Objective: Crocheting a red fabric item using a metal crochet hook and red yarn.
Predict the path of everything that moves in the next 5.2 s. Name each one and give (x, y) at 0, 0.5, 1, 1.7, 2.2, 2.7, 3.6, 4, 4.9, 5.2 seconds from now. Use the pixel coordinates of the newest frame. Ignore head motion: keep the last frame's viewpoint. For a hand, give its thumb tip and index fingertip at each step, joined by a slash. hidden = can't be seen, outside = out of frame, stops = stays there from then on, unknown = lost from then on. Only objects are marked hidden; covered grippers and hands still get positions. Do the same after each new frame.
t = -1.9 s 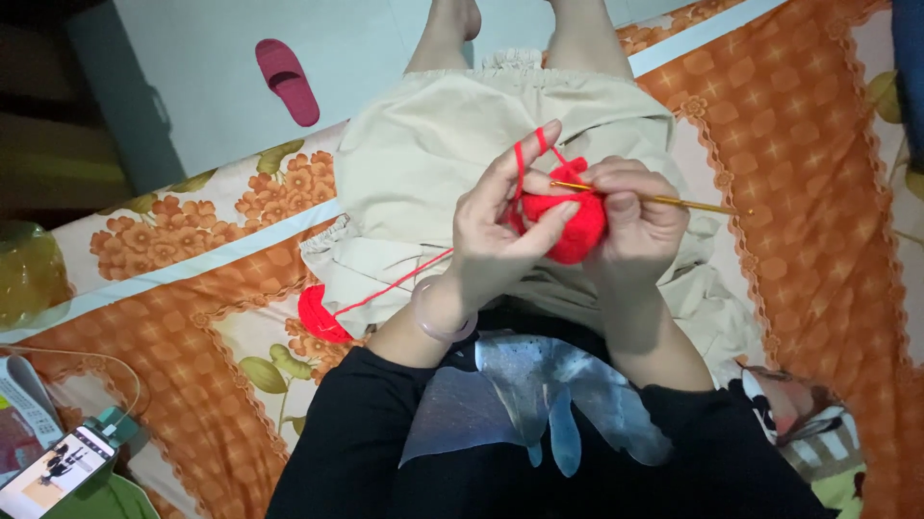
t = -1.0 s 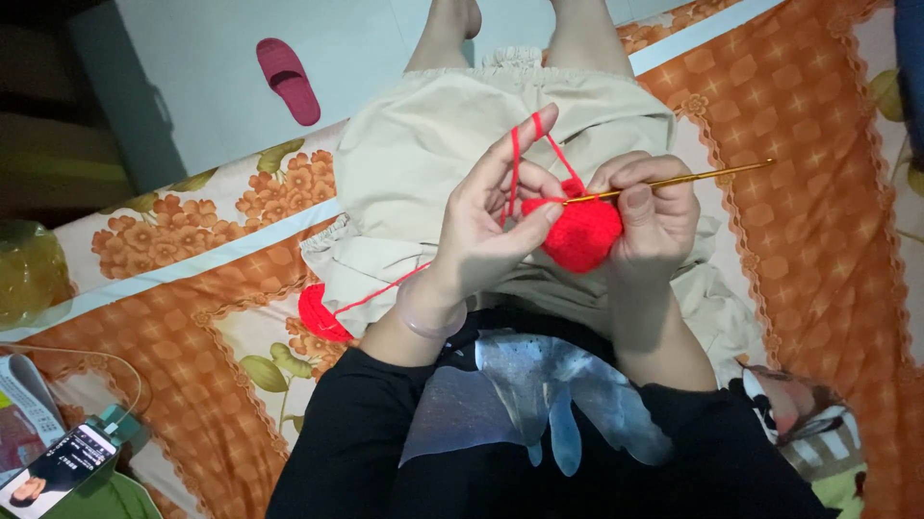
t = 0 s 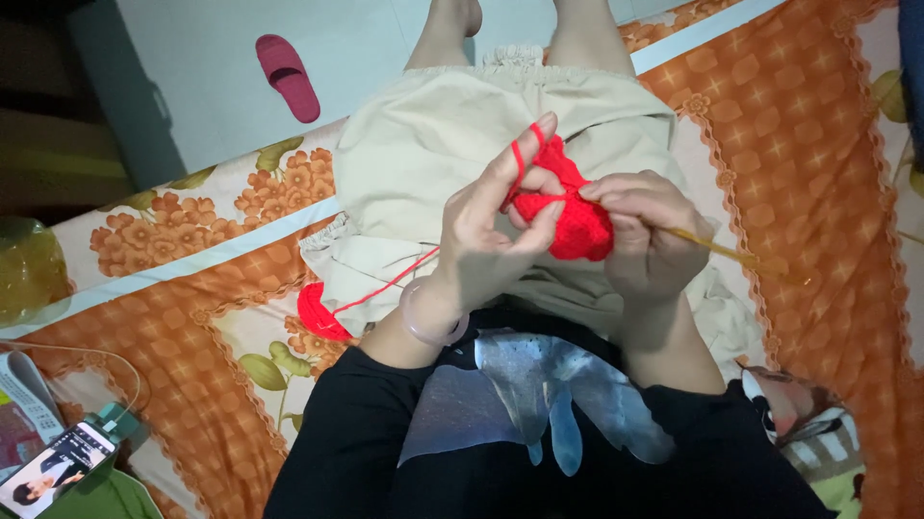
gold metal crochet hook: (693, 239) (629, 244) (672, 242) (658, 202) (639, 174) (635, 181) (684, 207) (652, 185) (656, 171) (662, 162)
red crocheted piece: (570, 216) (578, 198) (560, 218) (564, 212) (544, 169) (562, 186) (554, 233) (555, 212) (567, 223) (568, 221)
left hand: (553, 199)/(541, 122) (571, 197)/(514, 119) (561, 200)/(520, 113) (567, 197)/(530, 120) (578, 184)/(580, 160) (580, 194)/(525, 105) (554, 213)/(551, 127) (571, 198)/(550, 123) (565, 197)/(552, 121) (551, 192)/(540, 115)
right hand: (613, 209)/(603, 204) (589, 212)/(590, 192) (629, 229)/(604, 211) (626, 194)/(612, 186) (623, 162)/(609, 152) (620, 174)/(607, 162) (642, 202)/(615, 199) (627, 186)/(603, 189) (641, 168)/(616, 175) (643, 160)/(619, 173)

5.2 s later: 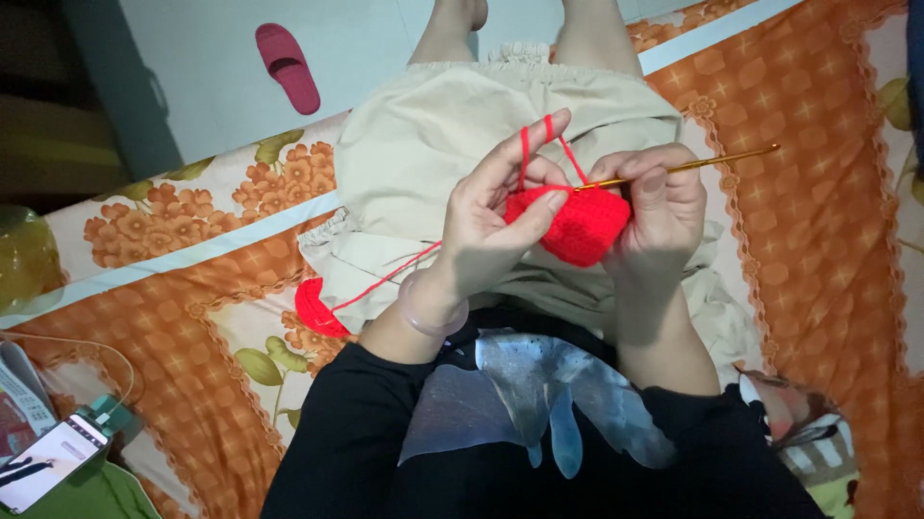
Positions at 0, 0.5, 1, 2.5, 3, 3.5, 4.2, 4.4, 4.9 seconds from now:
gold metal crochet hook: (676, 167) (698, 186) (668, 249) (646, 189) (655, 205) (625, 165) (686, 217) (692, 216) (678, 189)
red crocheted piece: (577, 225) (576, 223) (568, 214) (568, 227) (573, 216) (579, 215) (560, 233) (559, 242) (553, 245)
left hand: (562, 195)/(553, 115) (558, 189)/(547, 114) (568, 186)/(553, 121) (582, 190)/(560, 112) (583, 182)/(566, 130) (582, 177)/(576, 139) (568, 204)/(559, 126) (566, 214)/(568, 135) (572, 216)/(578, 150)
right hand: (656, 164)/(630, 177) (651, 181)/(626, 188) (603, 215)/(589, 192) (635, 181)/(615, 185) (630, 189)/(616, 180) (624, 160)/(618, 134) (638, 206)/(621, 196) (649, 207)/(626, 201) (656, 190)/(633, 197)

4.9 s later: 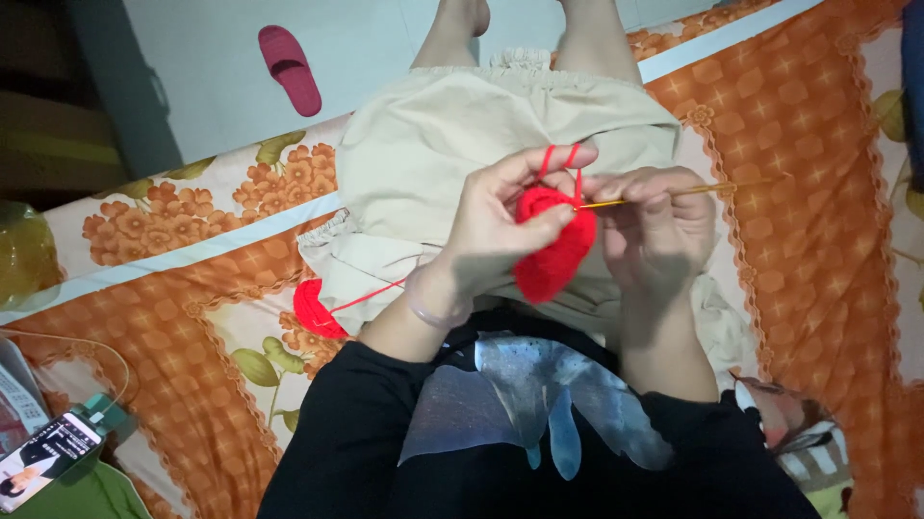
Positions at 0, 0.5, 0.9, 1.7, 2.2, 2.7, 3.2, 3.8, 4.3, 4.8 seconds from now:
gold metal crochet hook: (679, 192) (672, 188) (681, 179) (672, 244) (662, 219) (686, 210) (652, 187) (681, 180) (671, 181) (677, 203)
red crocheted piece: (554, 245) (576, 238) (582, 238) (572, 216) (584, 213) (577, 213) (577, 222) (595, 235) (595, 235) (590, 216)
left hand: (574, 217)/(580, 152) (584, 197)/(580, 145) (572, 197)/(572, 148) (571, 186)/(563, 136) (584, 184)/(569, 129) (561, 174)/(555, 131) (576, 181)/(573, 151) (516, 205)/(531, 222) (588, 240)/(573, 138) (597, 192)/(588, 153)
right hand: (657, 192)/(634, 199) (651, 182)/(626, 185) (662, 173)/(635, 185) (617, 201)/(592, 211) (638, 212)/(617, 185) (656, 204)/(625, 201) (619, 185)/(606, 177) (639, 184)/(628, 192) (635, 183)/(623, 188) (640, 183)/(627, 180)

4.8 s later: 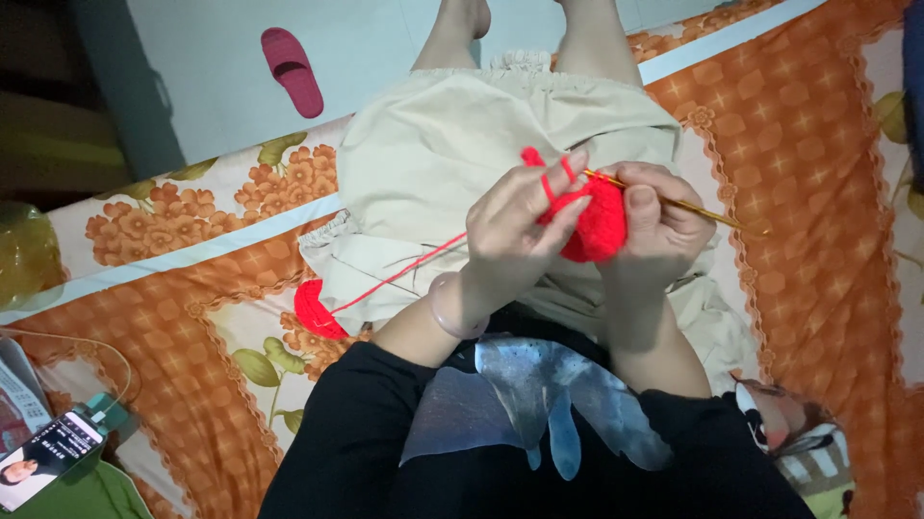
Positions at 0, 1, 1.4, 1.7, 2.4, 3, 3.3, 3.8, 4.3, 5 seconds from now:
gold metal crochet hook: (676, 203) (669, 209) (680, 210) (669, 196) (653, 192) (680, 167) (692, 169) (709, 199) (638, 232) (685, 222)
red crocheted piece: (589, 216) (556, 221) (554, 238) (551, 243) (566, 224) (583, 224) (587, 223) (580, 223) (585, 196) (568, 219)
left hand: (595, 193)/(585, 154) (562, 193)/(540, 112) (558, 212)/(561, 136) (557, 213)/(572, 145) (582, 198)/(569, 133) (564, 189)/(564, 139) (563, 189)/(563, 137) (565, 190)/(561, 140) (575, 192)/(554, 141) (553, 181)/(551, 151)
right hand: (639, 184)/(627, 180) (628, 199)/(611, 190) (648, 207)/(622, 206) (660, 195)/(629, 201) (615, 182)/(603, 186) (643, 164)/(630, 176) (643, 169)/(631, 177) (624, 186)/(615, 193) (594, 201)/(591, 180) (642, 212)/(622, 207)

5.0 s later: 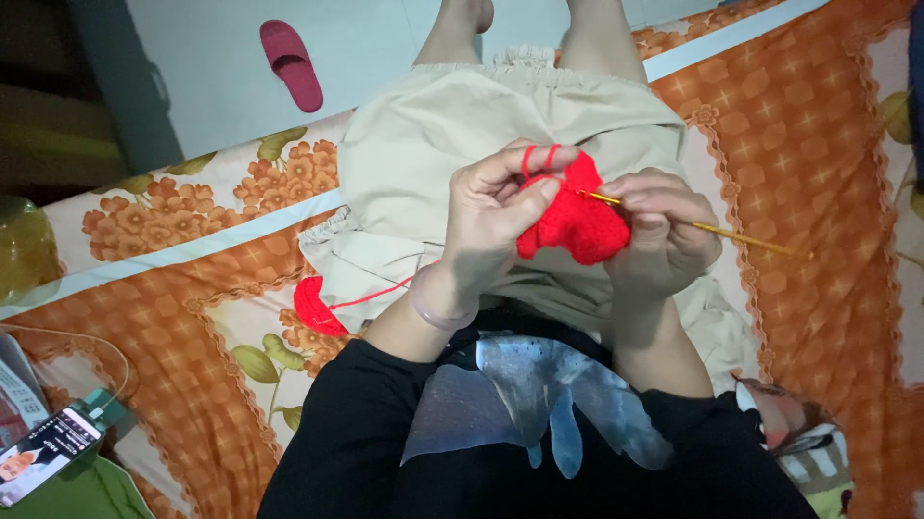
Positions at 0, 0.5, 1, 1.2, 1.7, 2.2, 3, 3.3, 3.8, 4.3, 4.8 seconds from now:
gold metal crochet hook: (696, 225) (662, 192) (674, 178) (688, 181) (658, 205) (649, 179) (768, 174) (790, 139) (764, 86) (672, 77) (676, 66)
red crocheted piece: (576, 221) (582, 230) (593, 245) (601, 240) (583, 223) (588, 220) (592, 185) (572, 166) (521, 155) (561, 125) (571, 89)
left hand: (562, 182)/(560, 151) (584, 190)/(587, 161) (489, 185)/(522, 192) (595, 240)/(580, 142) (596, 191)/(579, 134) (589, 184)/(593, 179) (601, 168)/(595, 42) (593, 149)/(621, 17) (544, 116)/(593, 21) (583, 97)/outside (599, 28)/outside
right hand: (653, 215)/(631, 208) (634, 191)/(619, 185) (638, 187)/(623, 197) (653, 182)/(634, 190) (631, 191)/(621, 187) (630, 169)/(630, 138) (685, 159)/(659, 147) (699, 124)/(664, 126) (665, 91)/(629, 106) (636, 80)/(603, 87) (601, 52)/(598, 41)

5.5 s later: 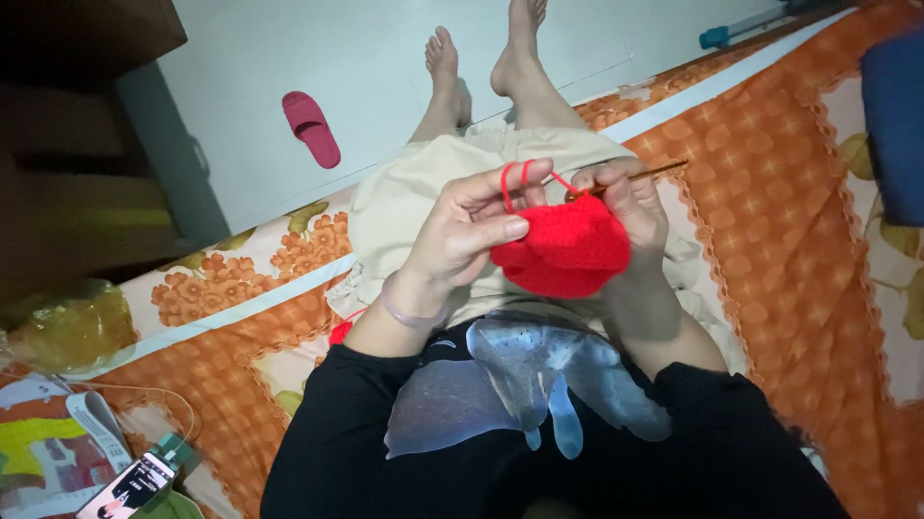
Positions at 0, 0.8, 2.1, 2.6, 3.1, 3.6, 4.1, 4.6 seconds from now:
gold metal crochet hook: (627, 180) (635, 174) (654, 183) (688, 194) (692, 247) (640, 239) (681, 239) (641, 198)
red crocheted piece: (563, 247) (580, 243) (578, 244) (579, 243) (577, 231) (585, 205) (572, 220) (573, 232)
left hand: (528, 225)/(538, 168) (494, 231)/(523, 203) (565, 218)/(557, 140) (560, 213)/(555, 144) (569, 204)/(563, 151) (579, 189)/(552, 129) (560, 193)/(546, 141) (577, 196)/(576, 163)
right hand: (614, 180)/(603, 178) (630, 180)/(620, 178) (633, 180)/(617, 183) (627, 194)/(619, 193) (597, 211)/(592, 208) (598, 201)/(600, 189) (623, 222)/(611, 206) (616, 200)/(599, 190)

